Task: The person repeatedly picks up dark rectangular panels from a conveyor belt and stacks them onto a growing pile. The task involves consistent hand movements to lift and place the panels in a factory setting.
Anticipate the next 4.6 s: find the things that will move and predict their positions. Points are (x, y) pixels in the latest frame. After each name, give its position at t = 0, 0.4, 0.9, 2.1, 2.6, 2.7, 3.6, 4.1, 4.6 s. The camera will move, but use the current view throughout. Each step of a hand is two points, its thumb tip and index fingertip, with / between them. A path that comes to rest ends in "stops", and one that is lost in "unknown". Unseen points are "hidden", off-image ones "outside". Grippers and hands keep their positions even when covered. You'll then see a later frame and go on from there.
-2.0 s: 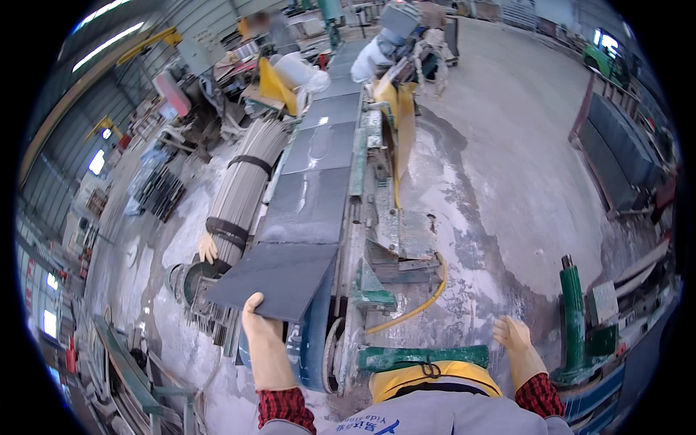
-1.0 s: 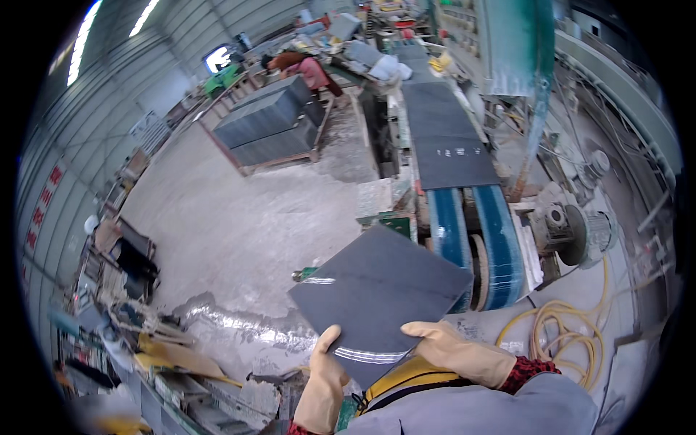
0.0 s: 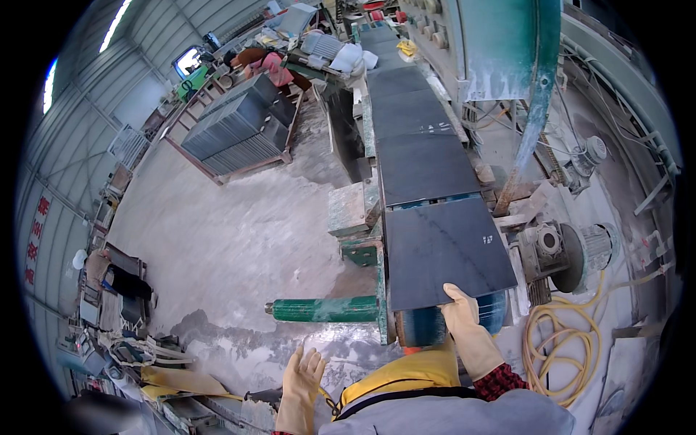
dark gray stone panel: (448, 250) (443, 243) (421, 245) stops
left hand: (295, 355)/(302, 348) (289, 363)/(295, 356) (295, 375)/(302, 367) outside outside outside outside outside outside
right hand: (447, 288)/(448, 280) (442, 286)/(443, 280) (462, 266)/(456, 287) (301, 392)/(307, 392) (342, 361)/(344, 368) (337, 368)/(340, 372) (341, 363)/(345, 369) (330, 375)/(334, 380) (335, 374)/(341, 375)

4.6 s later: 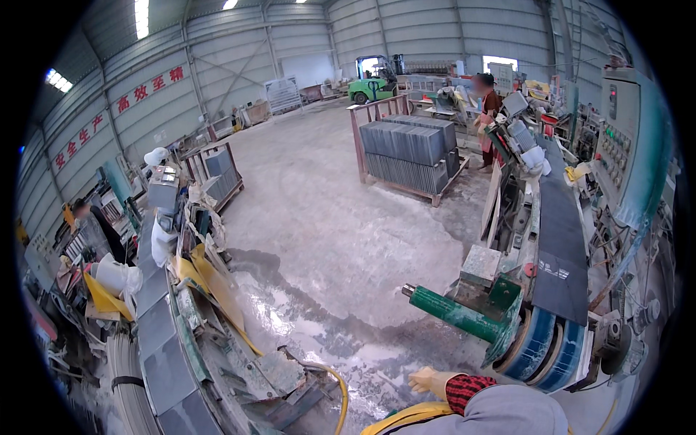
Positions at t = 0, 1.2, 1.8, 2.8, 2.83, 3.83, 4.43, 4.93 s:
right hand: (408, 376)/(408, 382) (408, 376)/(414, 381) (407, 377)/(407, 383) (409, 380)/(409, 384) (410, 380)/(409, 385) (405, 386)/(406, 389) (423, 384)/(420, 389) (420, 380)/(419, 385)

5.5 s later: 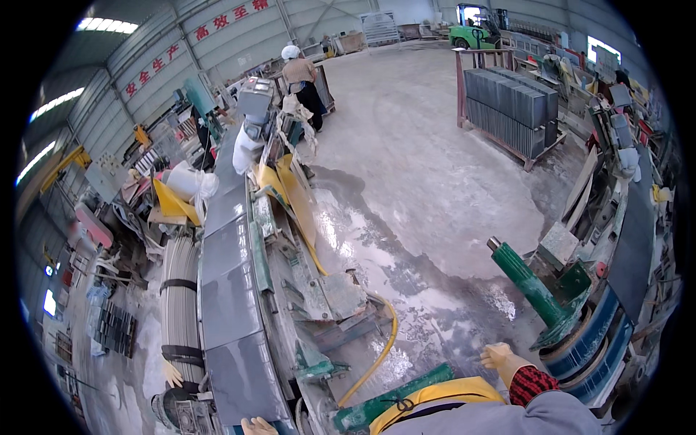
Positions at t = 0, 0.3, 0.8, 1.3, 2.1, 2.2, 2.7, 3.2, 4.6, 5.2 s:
dark gray stone panel: (246, 381) (225, 376) (225, 395) (447, 344) (625, 318) (625, 321) (626, 321) (620, 318) (622, 310) (622, 310)
left hand: (254, 414)/(257, 412) (216, 414)/(223, 408) (218, 410)/(221, 401) (380, 387)/(380, 358) (595, 300)/(584, 303) (582, 295)/(571, 298) (521, 285)/(514, 287) (497, 288)/(490, 290) (284, 365)/(273, 358) (271, 379)/(257, 371)
right hand: (484, 347)/(482, 351) (495, 342)/(494, 346) (487, 334)/(482, 337) (478, 330)/(450, 333) (610, 350)/(607, 341) (609, 351)/(606, 344) (607, 348)/(605, 344) (594, 347)/(596, 345) (472, 304)/(460, 311) (459, 326)/(451, 329)

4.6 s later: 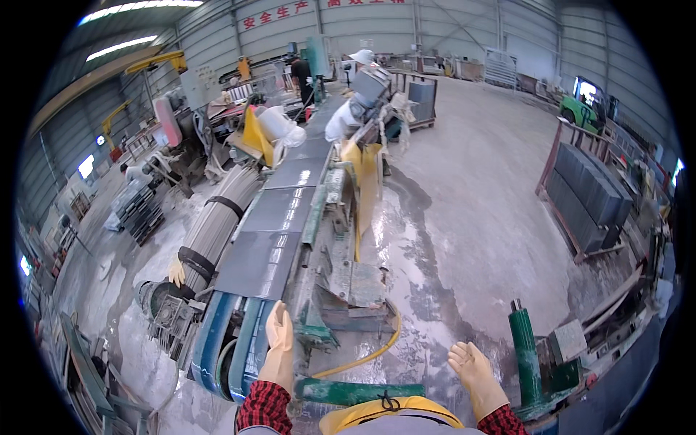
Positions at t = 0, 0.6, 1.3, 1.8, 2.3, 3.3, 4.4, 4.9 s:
left hand: (288, 313)/(282, 303) (269, 319)/(261, 306) (262, 321)/(254, 308) (262, 325)/(253, 313) (264, 326)/(254, 314) (262, 331)/(254, 317) (260, 343)/(251, 330) (259, 346)/(251, 333)
right hand: (474, 345)/(461, 346) (451, 362)/(443, 361) (456, 365)/(451, 370) (438, 359)/(433, 362) (442, 367)/(438, 369) (438, 369)/(436, 374) (443, 369)/(437, 372) (443, 372)/(440, 374)

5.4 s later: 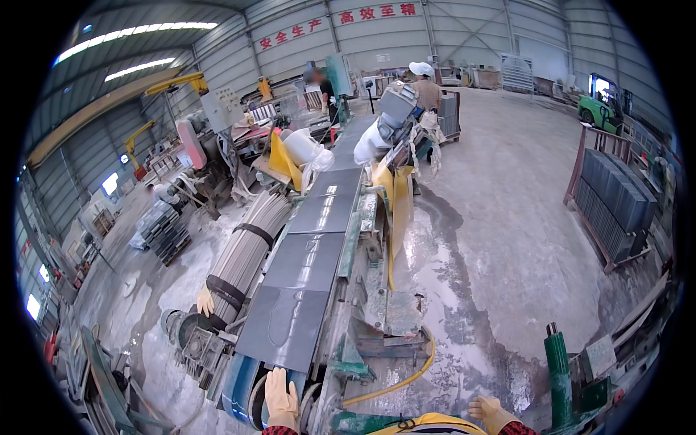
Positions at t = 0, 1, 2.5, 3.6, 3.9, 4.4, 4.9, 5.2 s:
left hand: (291, 384)/(283, 372) (290, 390)/(281, 377) (287, 400)/(279, 387) (287, 407)/(277, 395) (286, 408)/(277, 396) (282, 412)/(273, 398) (264, 395)/(252, 387) (262, 395)/(249, 383)
right hand: (477, 399)/(474, 401) (478, 399)/(474, 401) (480, 399)/(474, 402) (448, 372)/(448, 377) (452, 374)/(452, 379) (483, 398)/(482, 401) (479, 407)/(476, 409) (481, 409)/(476, 411)

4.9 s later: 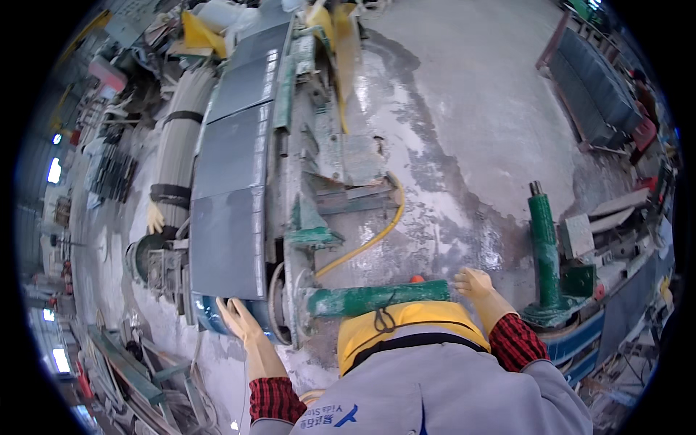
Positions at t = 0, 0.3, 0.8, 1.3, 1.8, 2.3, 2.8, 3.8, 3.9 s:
dark gray stone panel: (228, 243) (228, 243) (215, 249) (204, 246) (325, 201) (585, 323) (582, 356) (590, 343) (590, 343)
left hand: (234, 299)/(220, 295) (233, 299)/(216, 290) (189, 292)/(183, 290) (196, 281)/(182, 267) (367, 274)/(374, 240) (581, 301)/(574, 295) (589, 320)/(589, 315) (598, 300)/(596, 293) (598, 297)/(595, 290)
right hand: (464, 268)/(460, 270) (466, 272)/(461, 273) (487, 288)/(483, 291) (478, 279)/(472, 280) (482, 265)/(460, 244) (573, 374)/(579, 359) (563, 379)/(566, 374) (570, 364)/(560, 357) (571, 365)/(560, 360)

